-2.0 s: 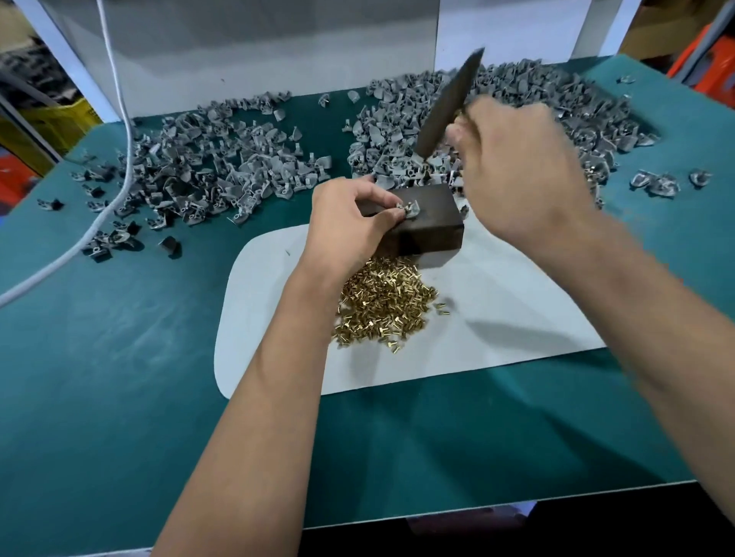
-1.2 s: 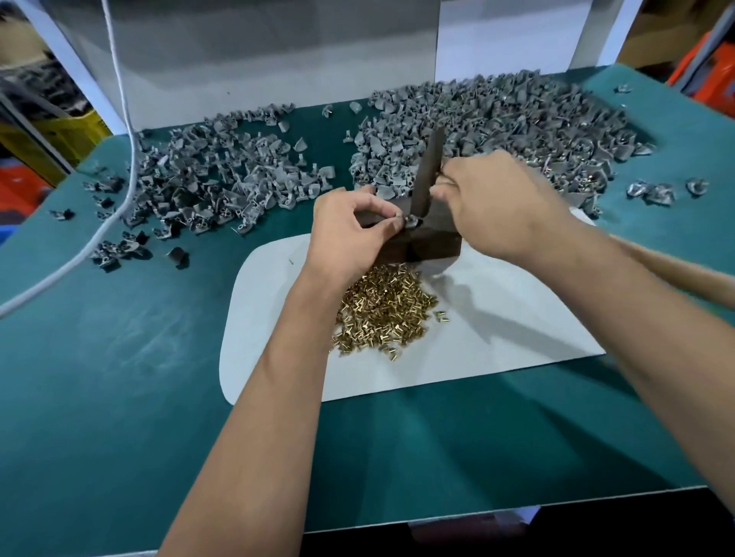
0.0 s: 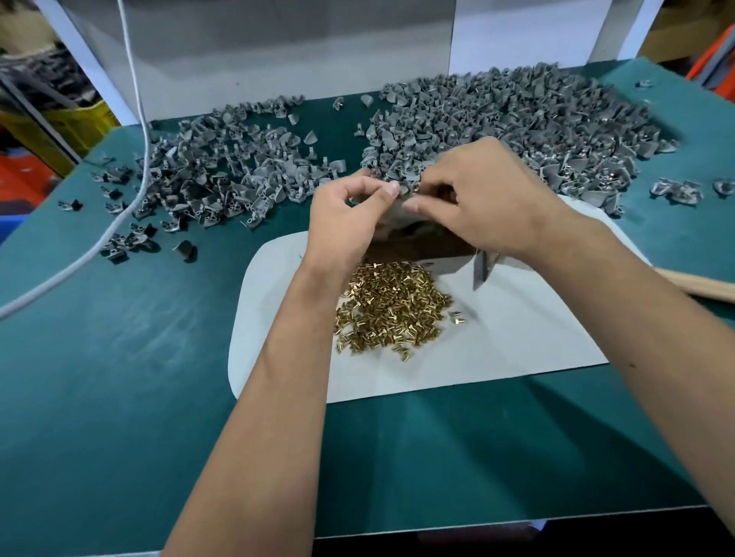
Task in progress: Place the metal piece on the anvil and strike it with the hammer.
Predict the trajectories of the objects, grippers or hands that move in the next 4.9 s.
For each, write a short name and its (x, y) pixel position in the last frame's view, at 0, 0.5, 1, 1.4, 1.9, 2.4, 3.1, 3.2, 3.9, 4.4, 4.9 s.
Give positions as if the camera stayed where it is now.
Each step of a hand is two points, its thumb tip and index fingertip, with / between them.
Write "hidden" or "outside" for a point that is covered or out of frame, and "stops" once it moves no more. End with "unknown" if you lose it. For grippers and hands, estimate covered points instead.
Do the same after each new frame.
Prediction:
small gray metal piece: hidden hidden (276, 219) (258, 205) (288, 190) (270, 179) (407, 181) (413, 185) (416, 196) (411, 192) (428, 181)
small brass rivet: hidden hidden hidden hidden hidden hidden (429, 189) (427, 186) (422, 206) (416, 201) hidden
left hand: (394, 190)/(402, 198) (270, 226)/(270, 215) (265, 235)/(274, 213) (258, 211)/(255, 193) (294, 190)/(283, 183) (278, 176)/(270, 180) (399, 199)/(400, 166) (404, 203)/(407, 172) (413, 217)/(410, 191) (402, 209)/(404, 186) (421, 211)/(413, 185)
right hand: (403, 202)/(427, 210) (402, 168)/(439, 172) (325, 192)/(327, 169) (294, 210)/(286, 186) (311, 214)/(299, 181) (346, 242)/(336, 239) (437, 191)/(426, 178) (432, 192)/(430, 174) (431, 203)/(435, 186) (428, 195)/(425, 184) (443, 179)/(440, 174)

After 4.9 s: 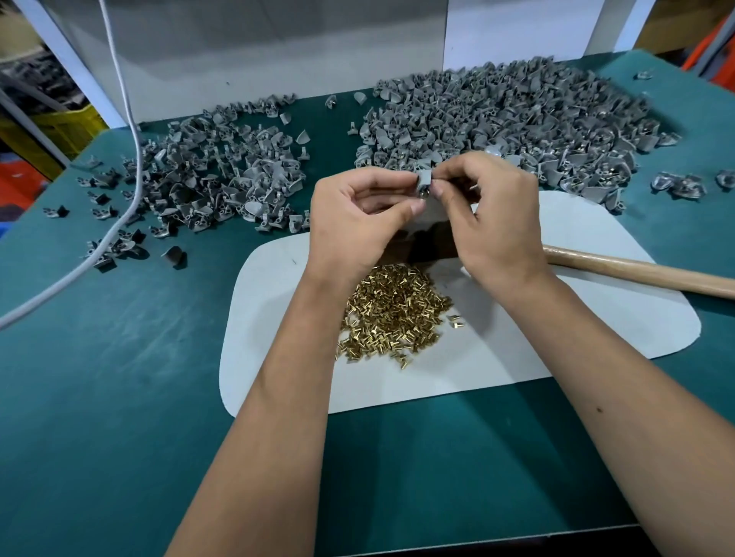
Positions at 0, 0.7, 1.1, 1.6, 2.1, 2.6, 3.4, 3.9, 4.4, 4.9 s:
wooden-handled hammer: (586, 262) (586, 262) (586, 262) (501, 246) (474, 163) (448, 164) (434, 171) (449, 122) (437, 161) (507, 221)
small gray metal piece: (424, 180) (424, 191) (427, 199) (413, 205) (420, 213) (421, 215) (420, 215) (419, 211) (417, 215) (431, 215)
left hand: (418, 212)/(409, 185) (421, 205)/(420, 195) (426, 212)/(431, 202) (406, 202)/(409, 204) (409, 216)/(412, 210) (411, 216)/(413, 213) (410, 216)/(411, 213) (412, 214)/(411, 214) (411, 217)/(412, 213) (417, 220)/(422, 217)
right hand: (440, 179)/(436, 173) (442, 186)/(438, 186) (441, 192)/(435, 191) (511, 263)/(528, 256) (477, 172)/(493, 206) (456, 166)/(474, 185) (445, 163)/(452, 175) (460, 126)/(468, 145) (441, 171)/(454, 187) (513, 232)/(524, 224)

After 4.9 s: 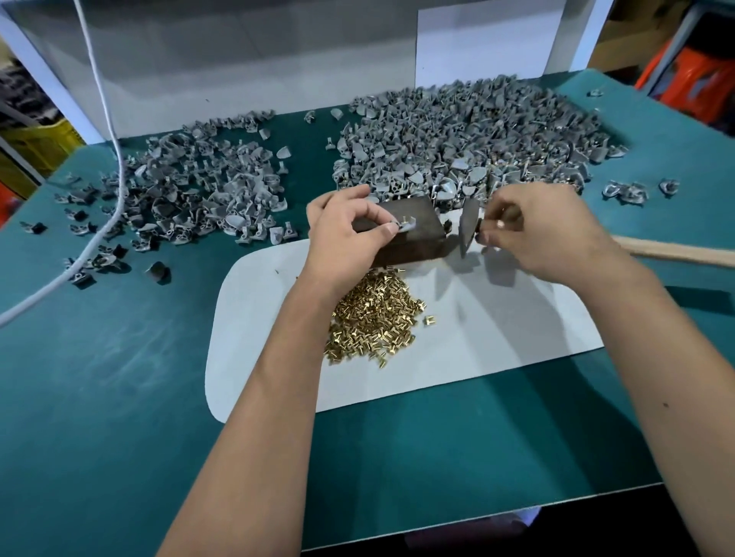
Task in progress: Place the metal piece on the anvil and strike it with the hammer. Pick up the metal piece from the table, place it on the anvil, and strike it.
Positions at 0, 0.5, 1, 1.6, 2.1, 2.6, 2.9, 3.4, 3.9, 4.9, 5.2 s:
wooden-handled hammer: (470, 227) (553, 259) stops
small gray metal piece: hidden hidden (283, 233) (270, 234) (282, 205) (381, 193) (391, 197) (395, 201) (402, 209) (409, 193) (409, 201)
left hand: (392, 229)/(396, 226) (387, 230)/(392, 226) (285, 234)/(285, 226) (241, 248)/(261, 232) (281, 197)/(266, 201) (384, 209)/(370, 175) (391, 218)/(382, 194) (393, 223)/(386, 197) (404, 235)/(394, 212) (407, 219)/(398, 201) (411, 222)/(405, 210)
right hand: (480, 237)/(490, 230) (395, 229)/(387, 209) (379, 187)/(415, 189) (295, 262)/(289, 263) (295, 237)/(298, 229) (414, 205)/(413, 190) (405, 203)/(410, 187) (407, 201)/(414, 190) (418, 218)/(417, 207) (425, 191)/(423, 193) (426, 196)/(422, 197)

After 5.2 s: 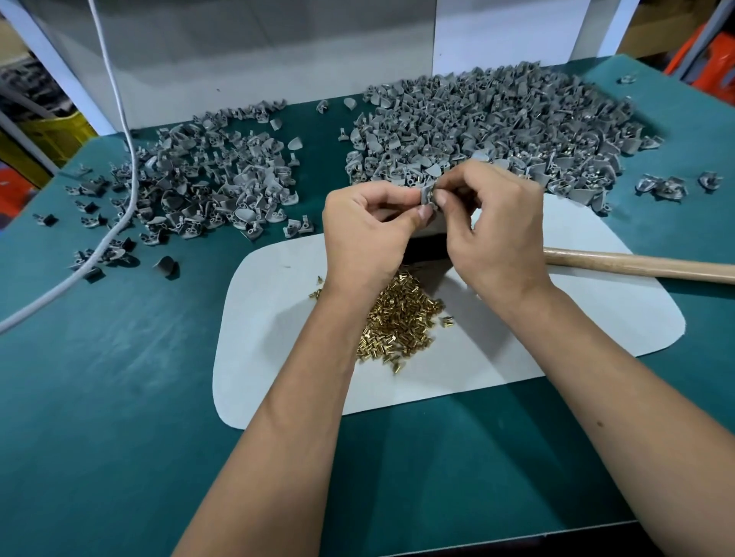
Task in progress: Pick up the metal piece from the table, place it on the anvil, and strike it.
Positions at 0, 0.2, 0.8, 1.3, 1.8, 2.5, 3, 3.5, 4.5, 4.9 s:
wooden-handled hammer: (586, 261) (586, 261) (586, 261) (501, 225) (447, 167) (434, 172) (427, 175) (434, 140) (494, 253) (459, 252)
small gray metal piece: (428, 195) (430, 199) (412, 197) (407, 216) (408, 215) (407, 217) (408, 220) (409, 215) (415, 211) (411, 207)
left hand: (430, 217)/(423, 204) (431, 218)/(429, 202) (422, 211)/(411, 176) (391, 210)/(405, 203) (397, 221)/(400, 215) (394, 221)/(398, 215) (395, 220)/(399, 215) (396, 222)/(401, 217) (402, 218)/(409, 216) (392, 207)/(396, 203)
right hand: (447, 190)/(443, 191) (451, 196)/(444, 195) (453, 189)/(454, 195) (515, 235)/(532, 234) (451, 172)/(473, 205) (433, 176)/(455, 194) (424, 168)/(440, 188) (431, 142)/(459, 167) (487, 227)/(492, 217) (403, 212)/(401, 201)

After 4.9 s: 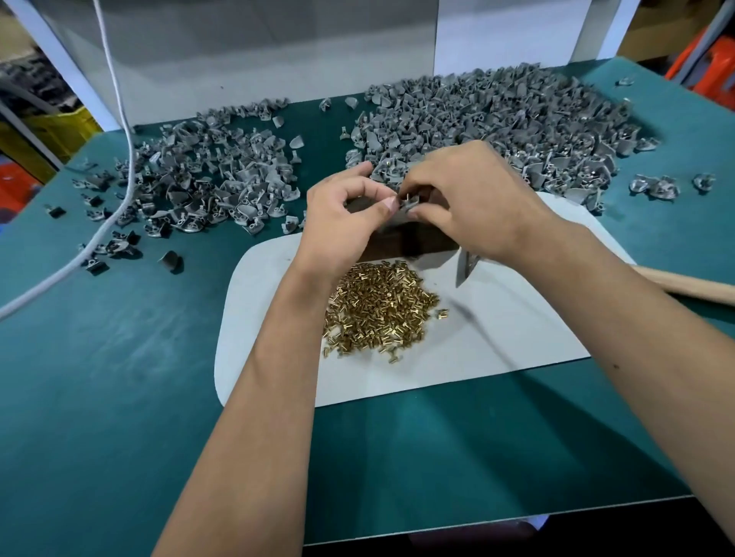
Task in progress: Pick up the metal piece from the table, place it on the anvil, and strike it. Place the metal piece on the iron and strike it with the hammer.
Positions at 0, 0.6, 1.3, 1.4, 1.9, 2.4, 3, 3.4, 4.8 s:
small gray metal piece: hidden (289, 224) (260, 201) (257, 198) (287, 184) (376, 170) (405, 191) (407, 194) (408, 187)
small brass rivet: hidden hidden hidden hidden hidden (408, 210) (415, 190) (415, 195) hidden
left hand: (390, 203)/(394, 199) (272, 231)/(293, 214) (265, 207)/(266, 197) (262, 203)/(265, 194) (282, 185)/(288, 185) (369, 191)/(369, 156) (402, 215)/(396, 179) (404, 219)/(397, 179) (409, 214)/(392, 171)
right hand: (401, 208)/(399, 197) (401, 167)/(442, 164) (331, 302)/(331, 297) (332, 295)/(331, 299) (346, 276)/(347, 276) (417, 203)/(401, 201) (418, 191)/(422, 174) (419, 199)/(427, 177) (425, 185)/(422, 182)

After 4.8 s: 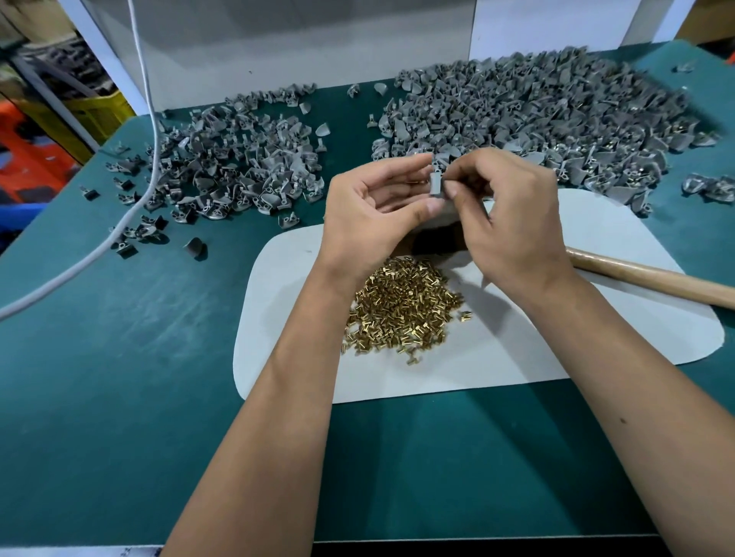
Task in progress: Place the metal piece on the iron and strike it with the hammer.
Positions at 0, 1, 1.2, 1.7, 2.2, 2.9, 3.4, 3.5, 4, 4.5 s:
wooden-handled hammer: (603, 264) (603, 264) (603, 264) (509, 242) (492, 157) (459, 165) (473, 138) (471, 133) (461, 152) (454, 161)
small gray metal piece: (436, 181) (450, 194) (449, 198) (438, 211) stops
left hand: (436, 210)/(421, 164) (438, 209)/(443, 190) (443, 217)/(444, 199) (423, 202)/(433, 190) (425, 217)/(430, 208) (427, 217)/(434, 210) (425, 215)/(433, 209) stops
right hand: (456, 180)/(452, 177) (466, 185)/(457, 184) (467, 191)/(454, 189) (521, 254)/(547, 257) (500, 167)/(515, 200) (471, 159)/(479, 172) (484, 137)/(498, 153) (474, 147)/(487, 165) (473, 145)/(492, 166) (460, 165)/(474, 185)

